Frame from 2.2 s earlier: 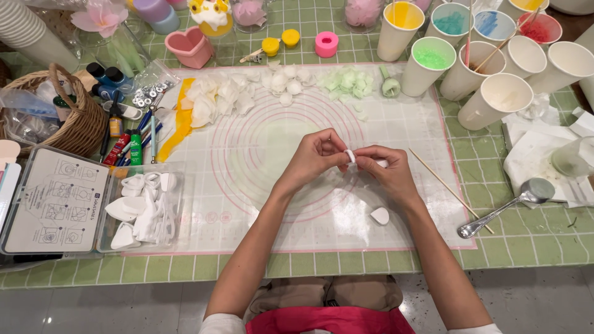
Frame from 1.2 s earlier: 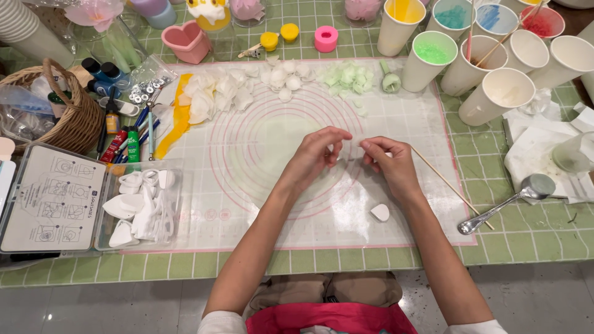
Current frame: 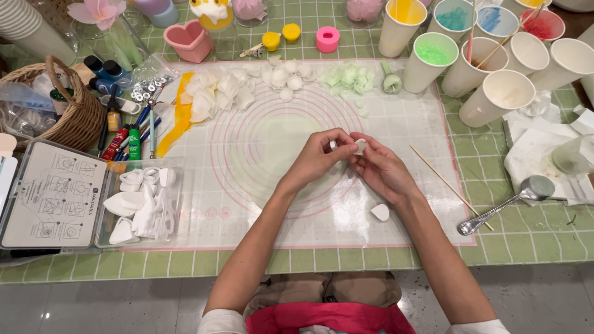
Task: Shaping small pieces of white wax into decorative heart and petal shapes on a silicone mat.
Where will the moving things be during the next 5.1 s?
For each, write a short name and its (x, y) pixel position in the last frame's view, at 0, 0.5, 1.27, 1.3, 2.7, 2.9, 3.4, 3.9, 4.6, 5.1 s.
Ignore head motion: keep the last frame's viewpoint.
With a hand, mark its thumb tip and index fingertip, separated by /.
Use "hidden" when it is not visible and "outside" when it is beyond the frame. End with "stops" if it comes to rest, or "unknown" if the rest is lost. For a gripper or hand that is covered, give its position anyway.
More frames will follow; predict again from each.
white petal mold half: (380, 212) (380, 212) (380, 212) (380, 212) (380, 212) (379, 215) (362, 143) (362, 143) (368, 140) (367, 147)
white petal mold half: (361, 146) (357, 143) (354, 148) (354, 148) (382, 134) (380, 134) (366, 139) (368, 142) (370, 146) (368, 152)
thin translucent wax petal: (359, 148) (357, 145) (354, 149) (354, 149) (382, 134) (380, 134) hidden hidden hidden hidden
left hand: (355, 148)/(354, 151) (355, 152)/(353, 154) (350, 146)/(343, 147) (350, 146)/(344, 147) (367, 196)/(367, 186) (371, 227)/(386, 209) (368, 156)/(357, 136) (364, 152)/(358, 135) (367, 157)/(356, 123) (371, 152)/(367, 144)
right hand: (366, 147)/(351, 136) (366, 145)/(351, 133) (362, 146)/(348, 138) (361, 147)/(348, 138) (396, 130)/(381, 122) (395, 131)/(382, 119) (378, 140)/(361, 127) (377, 139)/(357, 129) (372, 146)/(363, 130) (368, 151)/(362, 142)

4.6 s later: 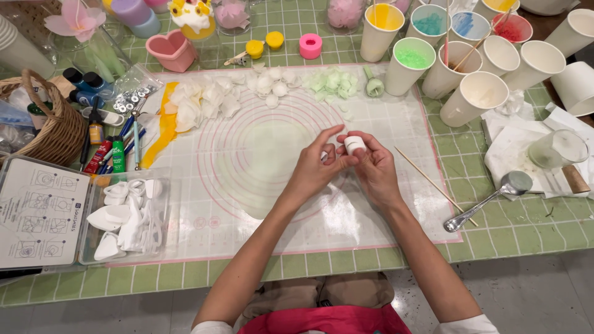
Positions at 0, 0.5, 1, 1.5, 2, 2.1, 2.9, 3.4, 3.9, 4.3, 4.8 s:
white petal mold half: (354, 143) (352, 149) (353, 148) (355, 149) (353, 147) (349, 146) (351, 186) (353, 210) stops
white petal mold half: (355, 148) (354, 155) (354, 153) (352, 154) (351, 152) (348, 150) (367, 138) (357, 148) (354, 149) (358, 156) (363, 167)
thin translucent wax petal: hidden hidden hidden hidden hidden hidden (367, 138) (355, 149) (350, 152) (345, 150) (338, 148)
left hand: (354, 160)/(341, 127) (357, 154)/(353, 147) (357, 155)/(354, 147) (355, 156)/(354, 149) (351, 152)/(353, 147) (350, 151)/(351, 144) (356, 189)/(353, 188) (345, 147)/(344, 143) (345, 152)/(342, 148) (329, 140)/(325, 141) (334, 147)/(328, 150)
right hand: (357, 148)/(348, 134) (354, 154)/(348, 145) (354, 153)/(348, 143) (355, 153)/(347, 144) (356, 152)/(345, 143) (352, 150)/(342, 140) (377, 140)/(362, 132) (366, 146)/(360, 145) (359, 149)/(355, 146) (354, 152)/(352, 153) (342, 155)/(343, 149)

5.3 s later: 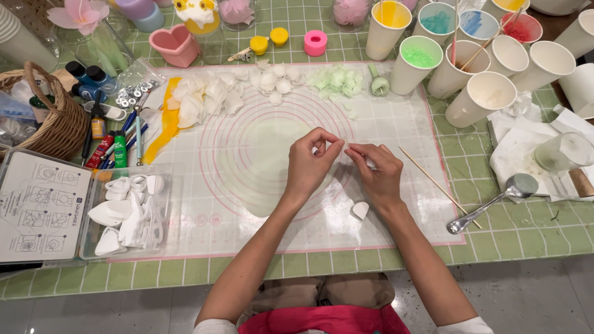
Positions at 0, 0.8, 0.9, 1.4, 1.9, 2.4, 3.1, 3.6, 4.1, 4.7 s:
white petal-shaped outline cutter: hidden hidden hidden (327, 142) (338, 146) (327, 142) (315, 138) (311, 140) stops
white petal mold half: (370, 164) (376, 150) (376, 150) (356, 164) (357, 156) (358, 150) hidden hidden hidden hidden
left hand: (340, 142)/(335, 146) (332, 102)/(329, 99) (331, 98)/(322, 88) (324, 140)/(331, 112) (339, 151)/(348, 124) (302, 125)/(297, 113) (316, 146)/(314, 133) (310, 138)/(308, 127) (313, 146)/(310, 135) (311, 146)/(311, 139)
right hand: (348, 151)/(351, 144) (359, 136)/(358, 136) (359, 137)/(358, 137) (333, 154)/(337, 143) (345, 148)/(337, 162) (342, 144)/(336, 139) (331, 151)/(321, 136) (329, 151)/(317, 138) (331, 151)/(318, 141) (321, 147)/(322, 155)

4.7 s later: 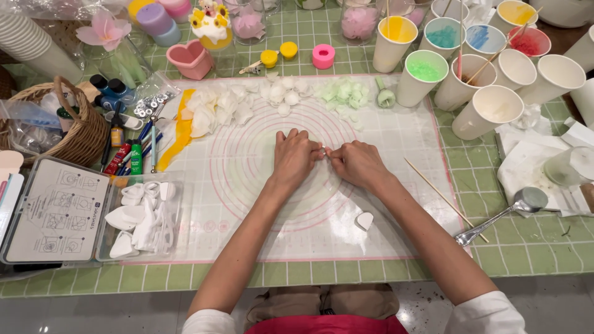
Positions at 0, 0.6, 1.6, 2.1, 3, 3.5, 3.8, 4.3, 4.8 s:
white petal-shaped outline cutter: (324, 151) hidden hidden hidden hidden (298, 165) (328, 189) stops
white petal mold half: hidden hidden hidden (355, 156) (347, 150) (361, 155) (354, 153) (342, 150) (341, 152)
thin translucent wax petal: hidden hidden hidden (330, 183) (323, 146) (325, 152) (338, 144) (343, 153) (341, 153)
left hand: (322, 155)/(321, 148) (320, 152)/(320, 149) (325, 157)/(325, 150) (320, 148)/(320, 138) (319, 139)/(321, 127) (307, 128)/(318, 136) (333, 144)/(334, 147) (340, 154)/(340, 152) (341, 150)/(337, 150)
right hand: (331, 156)/(332, 164) (349, 156)/(336, 139) (344, 153)/(342, 143) (338, 158)/(335, 143) (326, 149)/(325, 146) (337, 154)/(333, 155) (344, 149)/(335, 146) stops

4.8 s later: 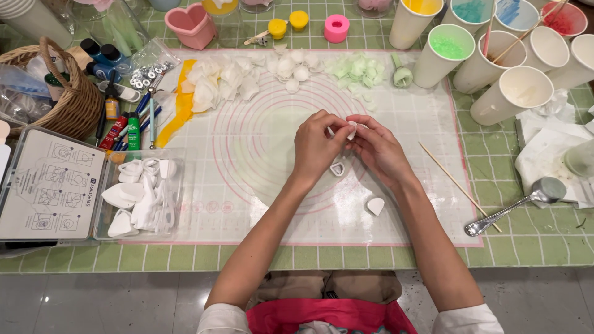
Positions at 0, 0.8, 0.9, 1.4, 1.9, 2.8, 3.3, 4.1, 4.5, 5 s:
white petal mold half: (375, 206) (376, 207) (377, 206) (357, 126) (362, 122) (365, 127) (359, 121) (333, 132) (311, 121) (320, 127)
white petal mold half: (352, 130) (374, 117) (376, 116) (369, 121) (362, 128) (365, 131) (362, 124) (366, 121) (379, 137) (374, 142)
thin translucent wax petal: (352, 132) (374, 117) (376, 116) hidden hidden hidden hidden (363, 123) (342, 107) (348, 120)
left hand: (352, 128)/(348, 128) (378, 220)/(387, 202) (373, 220)/(386, 204) (358, 141)/(361, 99) (365, 148)/(368, 102) (356, 122)/(361, 113) (355, 119)/(357, 105) (359, 121)/(358, 116) (337, 110)/(334, 111) (346, 119)/(342, 123)
right hand: (360, 125)/(348, 120) (385, 117)/(374, 103) (389, 115)/(376, 101) (370, 122)/(352, 113) (362, 125)/(355, 110) (363, 128)/(354, 117) (369, 121)/(358, 109) (374, 115)/(367, 116) (363, 121)/(362, 125) (351, 127)/(353, 119)

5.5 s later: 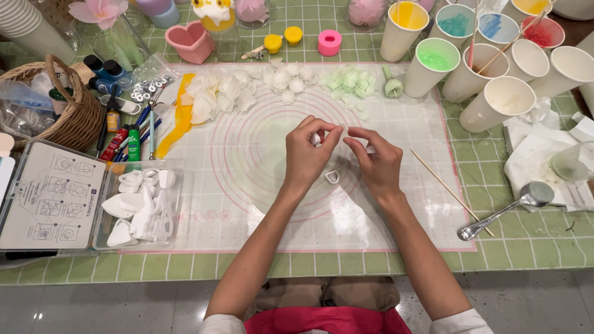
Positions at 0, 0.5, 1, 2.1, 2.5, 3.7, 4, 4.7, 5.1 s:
white petal-shaped outline cutter: (331, 176) (331, 176) (333, 176) (326, 159) (327, 162) (327, 163) (328, 160) (327, 160) hidden
white petal mold half: (316, 139) (317, 139) (329, 168) hidden hidden hidden hidden hidden hidden
thin translucent wax petal: (344, 131) (347, 133) (384, 119) (383, 122) (383, 122) hidden hidden hidden hidden
left hand: (340, 128)/(336, 131) (343, 128)/(338, 125) (329, 187)/(340, 168) (334, 171)/(320, 155) (325, 162)/(320, 152) (326, 168)/(324, 159) (327, 167)/(322, 159) stops
right hand: (348, 139)/(354, 129) (352, 136)/(352, 132) (388, 126)/(390, 128) (343, 157)/(350, 155) (334, 160)/(354, 162) (330, 163)/(348, 150) (330, 161)/(347, 152) (348, 133)/(362, 150) (351, 131)/(363, 148)

